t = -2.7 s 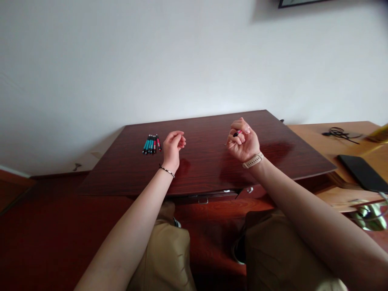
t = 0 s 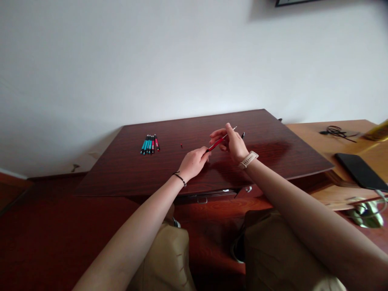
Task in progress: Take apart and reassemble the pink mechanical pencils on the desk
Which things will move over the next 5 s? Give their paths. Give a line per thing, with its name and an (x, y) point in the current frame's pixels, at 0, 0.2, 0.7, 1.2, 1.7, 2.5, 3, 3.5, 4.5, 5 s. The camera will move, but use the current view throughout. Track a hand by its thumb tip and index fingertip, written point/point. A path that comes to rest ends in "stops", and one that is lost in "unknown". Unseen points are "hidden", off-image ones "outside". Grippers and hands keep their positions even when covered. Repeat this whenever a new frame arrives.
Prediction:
small dark pencil end cap: (181, 146) (181, 146) (181, 146) (181, 146) hidden hidden hidden hidden hidden (199, 144)
left hand: (211, 154)/(209, 160) (211, 154)/(208, 161) (210, 154)/(207, 161) (210, 154)/(208, 161) (183, 144)/(188, 141) (181, 147)/(184, 146) (178, 148)/(182, 142) (181, 147)/(185, 147) (184, 148)/(188, 148) (199, 147)/(199, 144)
right hand: (228, 119)/(215, 136) (226, 121)/(214, 139) (228, 123)/(210, 139) (226, 122)/(211, 140) (221, 130)/(213, 147) (211, 135)/(212, 151) (215, 133)/(212, 150) (215, 132)/(213, 151) (222, 126)/(222, 144) (222, 125)/(215, 138)

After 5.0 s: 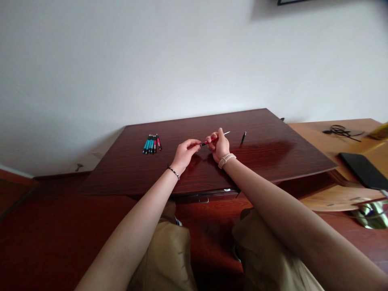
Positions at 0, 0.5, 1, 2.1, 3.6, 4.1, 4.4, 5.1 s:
pink mechanical pencil body: (213, 140) (213, 140) (212, 140) (212, 140) (209, 139) (203, 138) (205, 138) (211, 136)
right hand: (223, 124)/(216, 138) (223, 124)/(215, 137) (220, 123)/(214, 138) (222, 123)/(215, 137) (211, 125)/(202, 133) (210, 125)/(202, 127) (210, 126)/(202, 133) (217, 125)/(210, 131)

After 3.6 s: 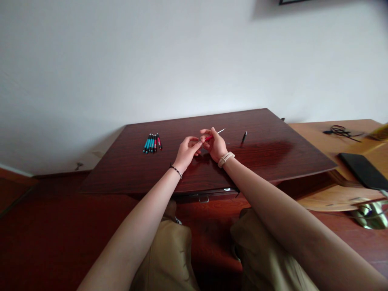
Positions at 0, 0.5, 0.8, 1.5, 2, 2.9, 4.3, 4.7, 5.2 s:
right hand: (212, 124)/(203, 133) (211, 124)/(203, 126) (211, 125)/(203, 132) (218, 125)/(211, 130) stops

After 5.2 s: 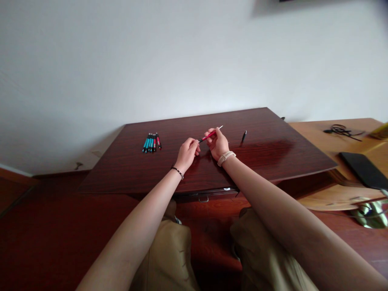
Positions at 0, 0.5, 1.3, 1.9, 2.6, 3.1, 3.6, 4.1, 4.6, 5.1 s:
pink mechanical pencil body: (210, 135) (210, 135) (210, 135) (210, 135) (210, 135) (206, 136) (208, 145) (204, 148) stops
small metal spring: hidden hidden hidden hidden hidden hidden hidden hidden (224, 140) (218, 129)
left hand: (198, 142)/(198, 146) (198, 141)/(199, 148) (202, 143)/(199, 146) (198, 143)/(199, 147) (197, 142)/(198, 146) (200, 141)/(194, 148) (209, 154)/(205, 159) (204, 157)/(200, 165) stops
right hand: (216, 124)/(211, 131) (216, 124)/(212, 131) (216, 124)/(212, 132) (215, 124)/(211, 132) (215, 124)/(207, 132) (211, 127)/(201, 134) (213, 140)/(208, 142) (227, 142)/(226, 140) (224, 141)/(224, 141) (222, 129)/(224, 127)

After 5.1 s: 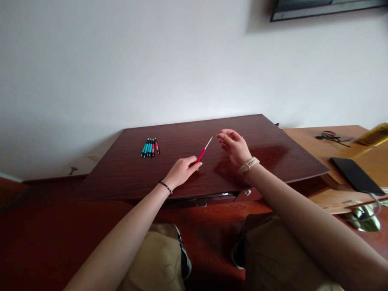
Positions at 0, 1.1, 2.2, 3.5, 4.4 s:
black pencil grip with metal tip: (241, 142) (241, 142) (241, 142) (241, 142) (233, 143)
small metal spring: (216, 135) (214, 138) (205, 146) hidden hidden
right hand: (220, 136)/(222, 133) (217, 135)/(219, 136) (203, 149)/(205, 144) (236, 146)/(241, 129) (234, 142)/(228, 139)

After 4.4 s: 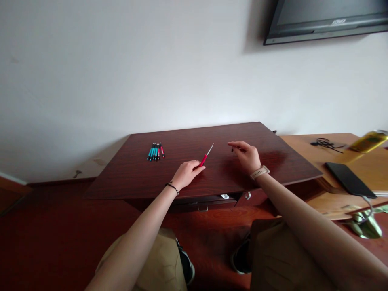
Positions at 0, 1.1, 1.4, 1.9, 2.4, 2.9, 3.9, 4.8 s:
black pencil grip with metal tip: (233, 148) (222, 143) (220, 144) (216, 148) (210, 154) (211, 154) (210, 161) (211, 160)
left hand: (205, 167)/(201, 172) (206, 168)/(204, 171) (206, 169)/(204, 171) (206, 168)/(204, 171) (207, 168)/(203, 172) (198, 160)/(199, 163) stops
right hand: (235, 147)/(229, 144) (224, 142)/(219, 141) (223, 143)/(218, 142) (218, 147)/(213, 146) (213, 152)/(209, 152) (213, 154)/(216, 151) (213, 160)/(213, 167) (212, 163)/(213, 159)

